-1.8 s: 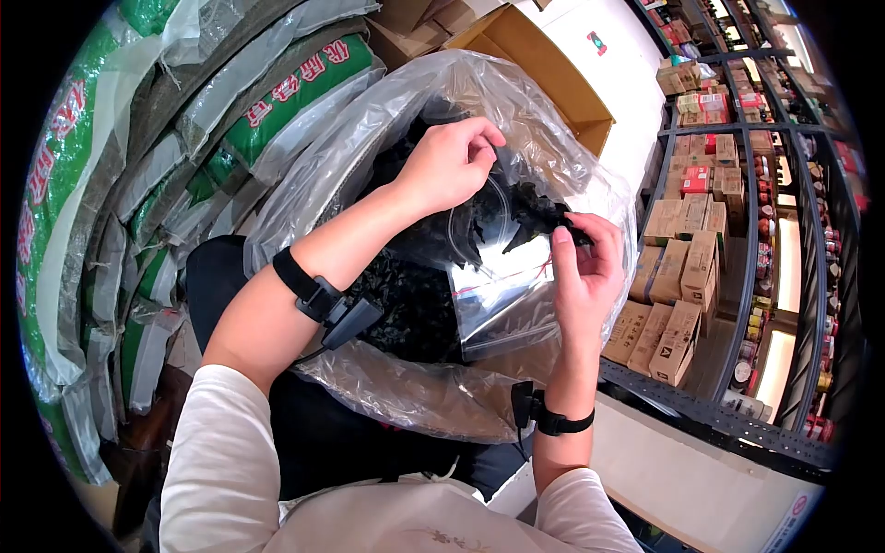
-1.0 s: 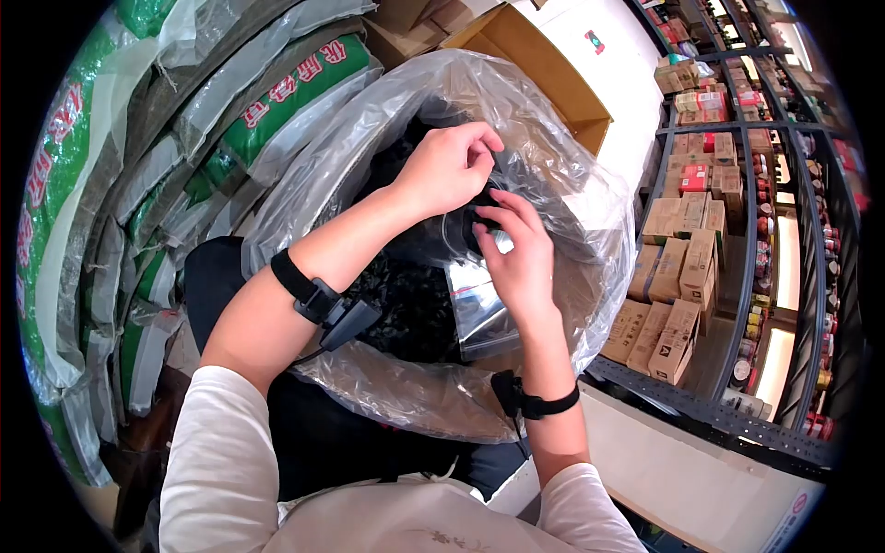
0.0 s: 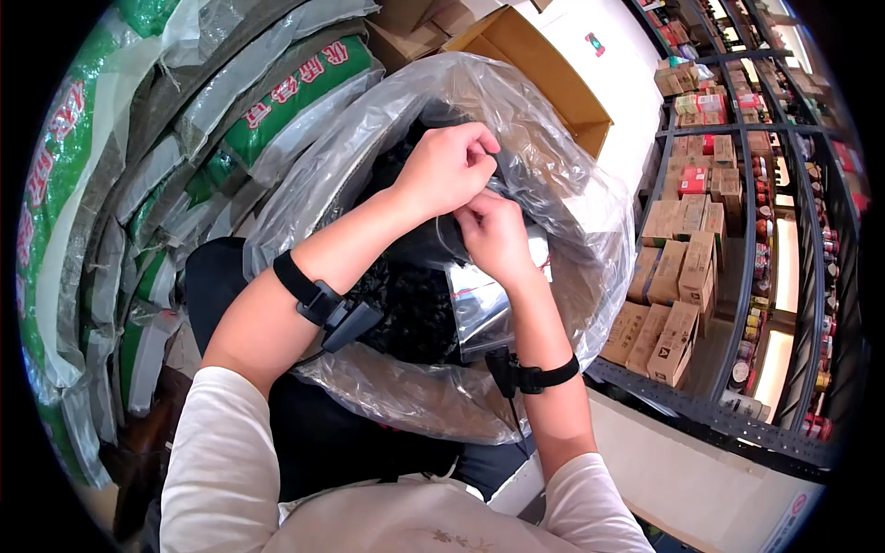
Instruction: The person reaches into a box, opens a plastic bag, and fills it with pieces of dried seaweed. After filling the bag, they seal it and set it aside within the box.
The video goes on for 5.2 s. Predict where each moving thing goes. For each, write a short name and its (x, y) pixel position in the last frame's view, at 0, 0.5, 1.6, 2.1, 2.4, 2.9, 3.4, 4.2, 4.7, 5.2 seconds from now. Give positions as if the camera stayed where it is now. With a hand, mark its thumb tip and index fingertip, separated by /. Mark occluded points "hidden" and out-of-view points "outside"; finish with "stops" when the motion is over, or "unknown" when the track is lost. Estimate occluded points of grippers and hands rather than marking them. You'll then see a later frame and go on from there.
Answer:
clear zip bag of dried seaweed: (437, 234) (431, 232) (435, 235) (434, 233) (449, 228) (498, 336) (548, 415) (511, 425) (559, 433) (449, 405)
left hand: (483, 157)/(488, 149) (478, 146)/(483, 141) (482, 153)/(487, 151) (508, 174)/(467, 180) (497, 129)/(454, 162) (545, 155)/(483, 201) (587, 335)/(584, 312) (572, 376)/(569, 355) (575, 412)/(586, 396) (475, 392)/(479, 380)
right hand: (457, 205)/(454, 197) (454, 214)/(446, 200) (445, 247)/(432, 204) (432, 236)/(436, 198) (474, 271)/(496, 247) (579, 334)/(584, 326) (638, 376)/(644, 361) (554, 419)/(556, 386) (597, 415)/(601, 396) (462, 399)/(456, 380)

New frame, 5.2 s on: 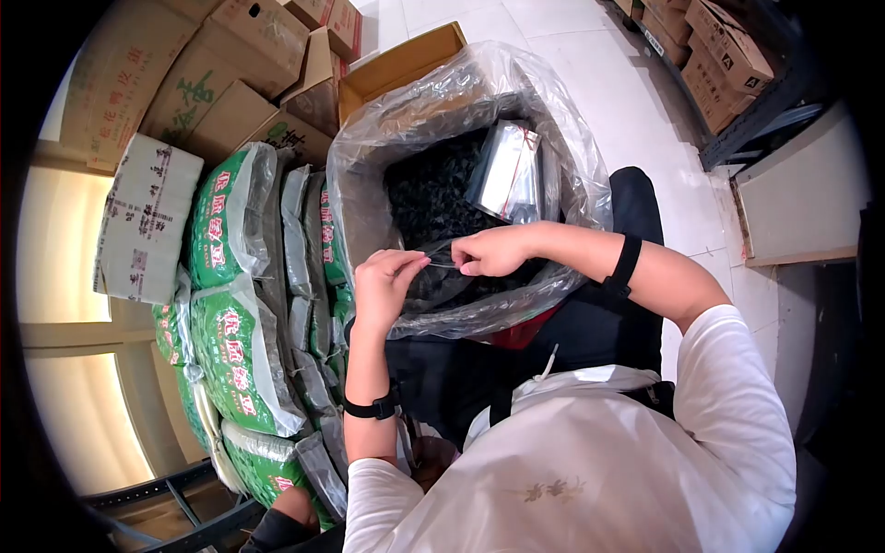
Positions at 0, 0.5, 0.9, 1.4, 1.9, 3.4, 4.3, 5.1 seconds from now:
clear zip bag of dried seaweed: (445, 281) (452, 273) (460, 264) (460, 261) (456, 260) (451, 259) (459, 258) (472, 250)
left hand: (423, 259)/(418, 251) (429, 253)/(421, 242) (425, 256)/(419, 244) (432, 250)/(424, 242) (432, 245)/(428, 238) (422, 240)/(419, 239) (434, 232)/(430, 229) (442, 244)/(439, 230)
right hand: (468, 272)/(467, 265) (444, 257)/(433, 227) (459, 242)/(464, 231) (462, 239)/(466, 231) (460, 238)/(461, 228) (451, 235)/(452, 227) (461, 230)/(465, 227) (482, 230)/(486, 216)

